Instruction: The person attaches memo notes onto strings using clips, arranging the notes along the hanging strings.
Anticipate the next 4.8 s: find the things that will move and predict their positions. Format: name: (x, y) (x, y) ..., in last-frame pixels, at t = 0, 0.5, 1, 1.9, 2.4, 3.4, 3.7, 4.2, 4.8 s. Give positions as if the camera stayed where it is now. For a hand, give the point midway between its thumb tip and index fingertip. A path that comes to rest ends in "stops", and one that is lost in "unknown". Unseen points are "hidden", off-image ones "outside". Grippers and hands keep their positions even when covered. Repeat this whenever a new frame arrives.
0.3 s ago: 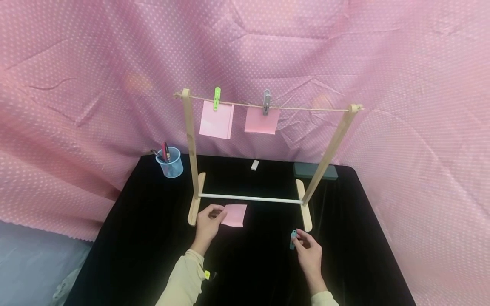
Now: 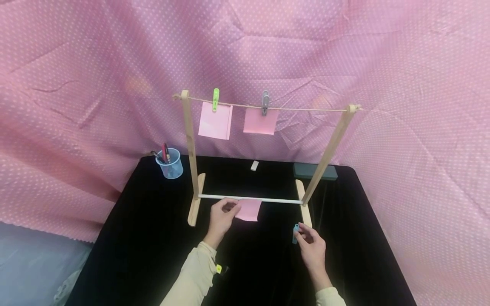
pink memo note: (248, 210) (268, 193) (285, 176) (298, 149) (302, 141) (307, 128) (305, 131) (306, 132) (304, 135)
blue clothespin: (296, 234) (306, 222) (314, 203) (322, 175) (325, 163) (324, 116) (320, 109) (318, 104) (314, 105)
left hand: (237, 204) (255, 187) (271, 169) (283, 144) (287, 136) (290, 126) stops
right hand: (294, 227) (303, 215) (312, 198) (320, 169) (325, 155) (325, 107) (321, 101) (318, 96) (314, 96)

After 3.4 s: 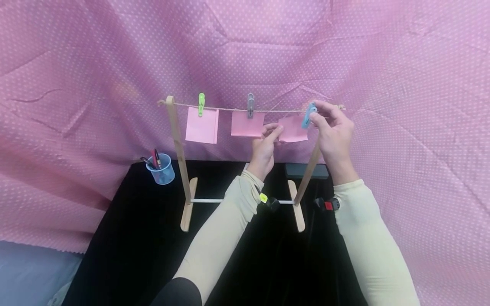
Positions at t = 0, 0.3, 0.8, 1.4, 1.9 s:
blue clothespin: (309, 116) (304, 110) (302, 105) (298, 106) (297, 107)
right hand: (309, 108) (304, 102) (301, 97) (298, 97) (295, 101)

